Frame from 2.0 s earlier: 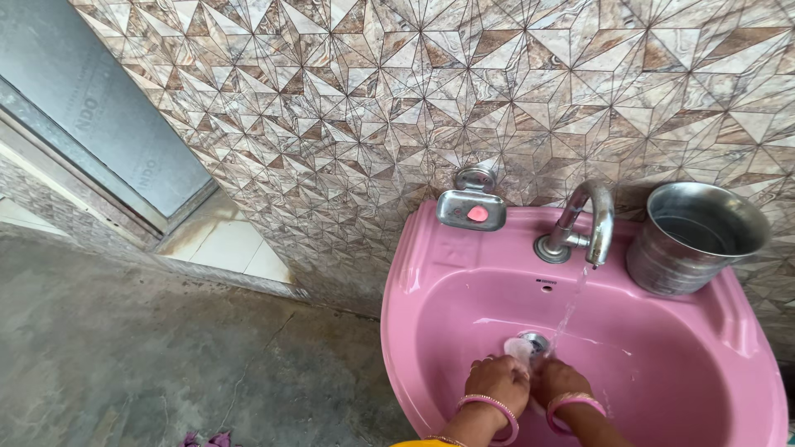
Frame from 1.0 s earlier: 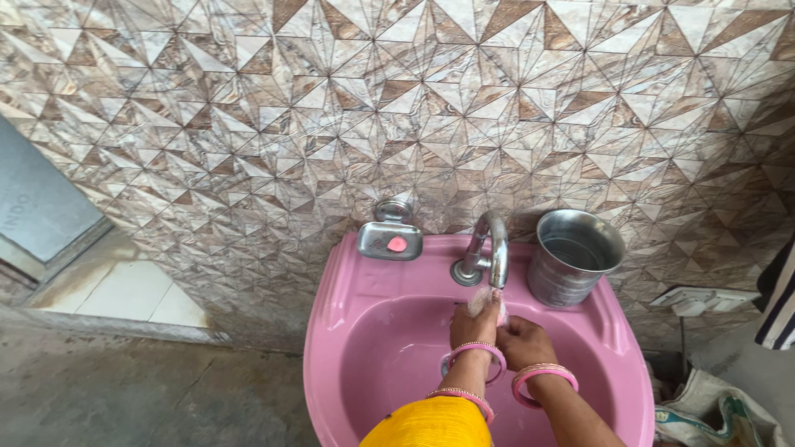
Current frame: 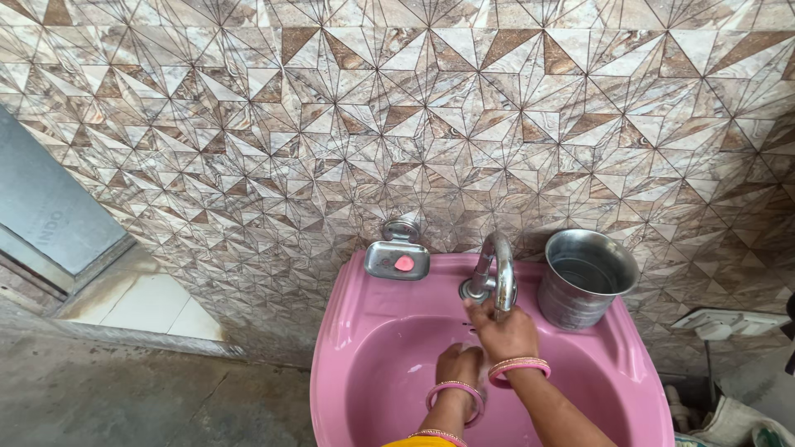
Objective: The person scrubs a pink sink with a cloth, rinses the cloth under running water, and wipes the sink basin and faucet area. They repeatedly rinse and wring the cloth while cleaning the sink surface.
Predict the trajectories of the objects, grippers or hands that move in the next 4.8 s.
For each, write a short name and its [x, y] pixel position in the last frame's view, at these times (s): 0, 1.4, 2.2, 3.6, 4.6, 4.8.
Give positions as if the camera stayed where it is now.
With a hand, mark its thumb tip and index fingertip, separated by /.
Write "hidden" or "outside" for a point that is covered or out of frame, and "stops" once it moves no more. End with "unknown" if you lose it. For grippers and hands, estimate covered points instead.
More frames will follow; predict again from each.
small pale pink cloth: [481, 369] [494, 361] [491, 369] [426, 401] [491, 388] [499, 377]
steel pot with flared rim: [585, 279] [585, 279] [585, 279] [482, 376] [484, 403] [484, 403]
left hand: [476, 350]/[481, 352] [485, 321]/[500, 322] [500, 328]/[500, 334] [430, 383]/[418, 362] [495, 365]/[497, 361] [493, 343]/[496, 336]
right hand: [471, 309]/[484, 325] [498, 323]/[498, 319] [536, 321]/[537, 312] [481, 415]/[478, 406] [493, 357]/[485, 351] [501, 351]/[497, 339]

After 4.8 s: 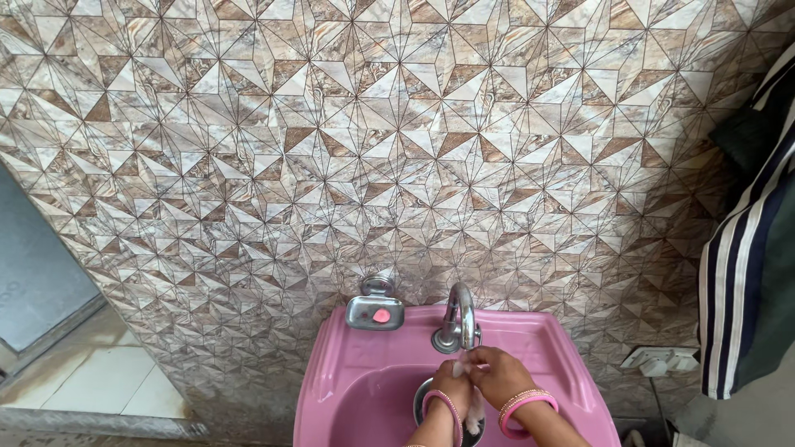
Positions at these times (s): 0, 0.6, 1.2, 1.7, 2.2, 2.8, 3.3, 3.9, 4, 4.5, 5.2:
small pale pink cloth: [471, 395] [474, 390] [468, 377] [471, 375] [470, 364] [470, 350] [467, 381] [432, 389] [432, 389] [447, 389] [452, 402]
steel pot with flared rim: [450, 413] [450, 413] [450, 413] [450, 413] [450, 413] [450, 413] [450, 413] [450, 413] [459, 406] [521, 433] [543, 398]
left hand: [465, 368]/[467, 362] [473, 374]/[478, 366] [466, 363]/[465, 347] [460, 338]/[470, 344] [461, 334]/[475, 348] [461, 345]/[465, 353] [460, 358]/[465, 363] [428, 376]/[426, 366] [429, 377]/[426, 367] [443, 374]/[443, 366] [449, 392]/[451, 381]
right hand: [469, 369]/[466, 361] [480, 370]/[467, 362] [468, 362]/[461, 351] [465, 337]/[453, 345] [468, 337]/[464, 340] [474, 337]/[470, 343] [467, 347]/[454, 359] outside/[469, 430] [475, 445]/[468, 429] [504, 404]/[526, 410] [506, 359]/[537, 356]

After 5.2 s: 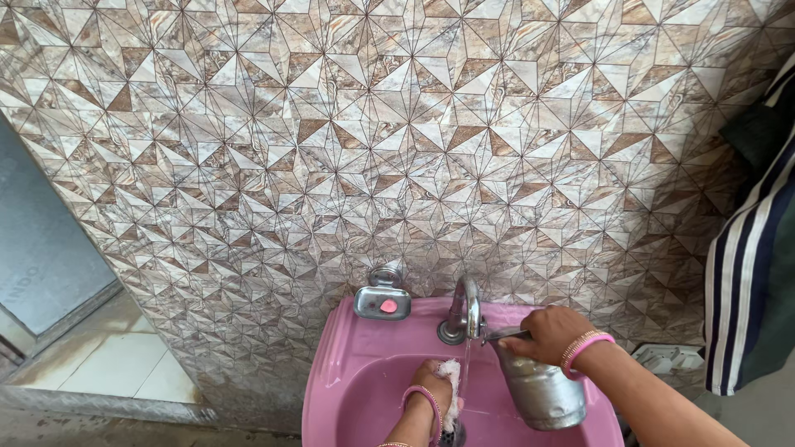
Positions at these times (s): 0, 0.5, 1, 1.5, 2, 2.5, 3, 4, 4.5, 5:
small pale pink cloth: [451, 389] [440, 400] [393, 403] [316, 403] [313, 408] outside outside [477, 404] [443, 380] [407, 355]
steel pot with flared rim: [537, 379] [558, 403] outside [354, 433] [320, 425] outside outside [570, 341] [563, 315] [552, 306]
left hand: [448, 379]/[450, 369] [436, 390]/[436, 378] [383, 380]/[387, 374] [320, 392]/[320, 382] [317, 404]/[319, 382] outside outside [480, 406]/[475, 380] [448, 387]/[439, 368] [413, 362]/[402, 348]
right hand: [503, 345]/[534, 344] [524, 382]/[547, 362] [467, 440]/[499, 409] [334, 392]/[380, 371] [333, 427]/[376, 395] outside outside [560, 343]/[571, 346] [551, 322]/[558, 323] [537, 316]/[544, 313]

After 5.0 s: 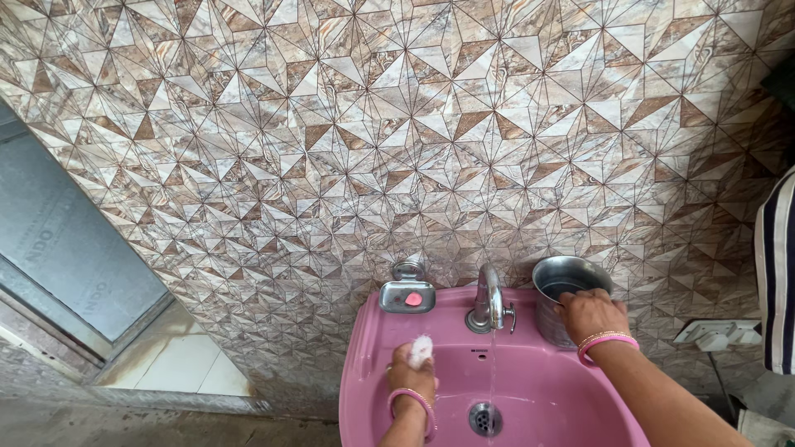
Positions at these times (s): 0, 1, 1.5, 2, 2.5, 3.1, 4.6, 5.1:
small pale pink cloth: [422, 354] [369, 315] [396, 334] [400, 323] [394, 320] stops
steel pot with flared rim: [570, 300] [560, 302] [553, 298] stops
left hand: [429, 360]/[419, 346] [377, 321]/[363, 312] [393, 355]/[371, 325] [407, 334]/[391, 320] [411, 355]/[386, 327] [410, 354]/[387, 330] [433, 389]/[441, 387] [397, 390]/[406, 386]
right hand: [556, 310]/[565, 306] [542, 292]/[539, 275] [531, 318]/[526, 309] [506, 341]/[502, 334] [496, 369]/[493, 362] [475, 370]/[471, 374] [488, 364]/[475, 359] [468, 362]/[456, 352]

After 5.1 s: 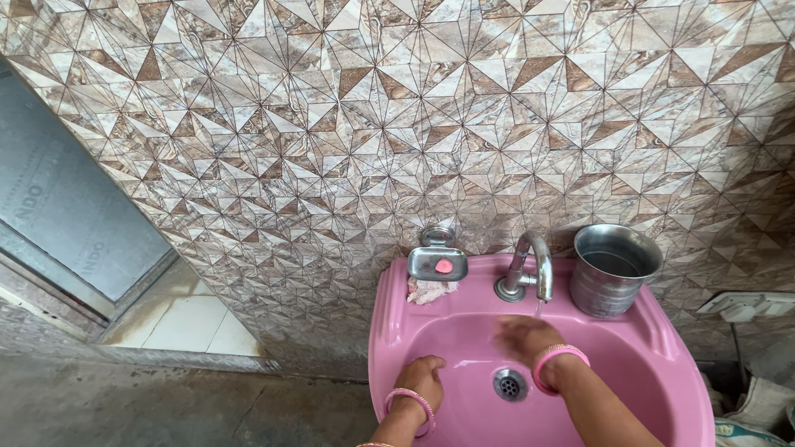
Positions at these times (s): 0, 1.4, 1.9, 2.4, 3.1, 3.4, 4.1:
left hand: [434, 369]/[442, 364] [402, 379]/[407, 364] [419, 386]/[422, 372] [472, 390]/[472, 376] [520, 331]/[526, 327] [530, 331]/[522, 344] [527, 345]/[531, 347]
right hand: [507, 340]/[492, 330] [461, 432]/[468, 405] [514, 358]/[506, 360] [516, 295]/[503, 297] [550, 318]/[539, 312] [551, 311]/[549, 305] [542, 318]/[530, 315]

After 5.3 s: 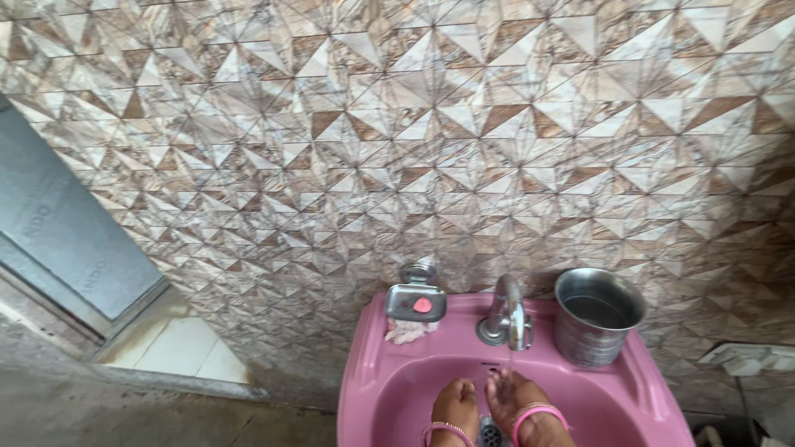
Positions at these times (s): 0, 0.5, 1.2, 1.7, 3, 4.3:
left hand: [468, 386]/[469, 386] [415, 372]/[422, 369] [499, 348]/[519, 350] [471, 366]/[488, 375] [501, 362]/[514, 376] [490, 335]/[506, 337]
right hand: [511, 373]/[500, 372] [537, 369]/[527, 365] [547, 373]/[538, 367] [511, 369]/[504, 365] [504, 363]/[505, 354] [532, 272]/[517, 272]

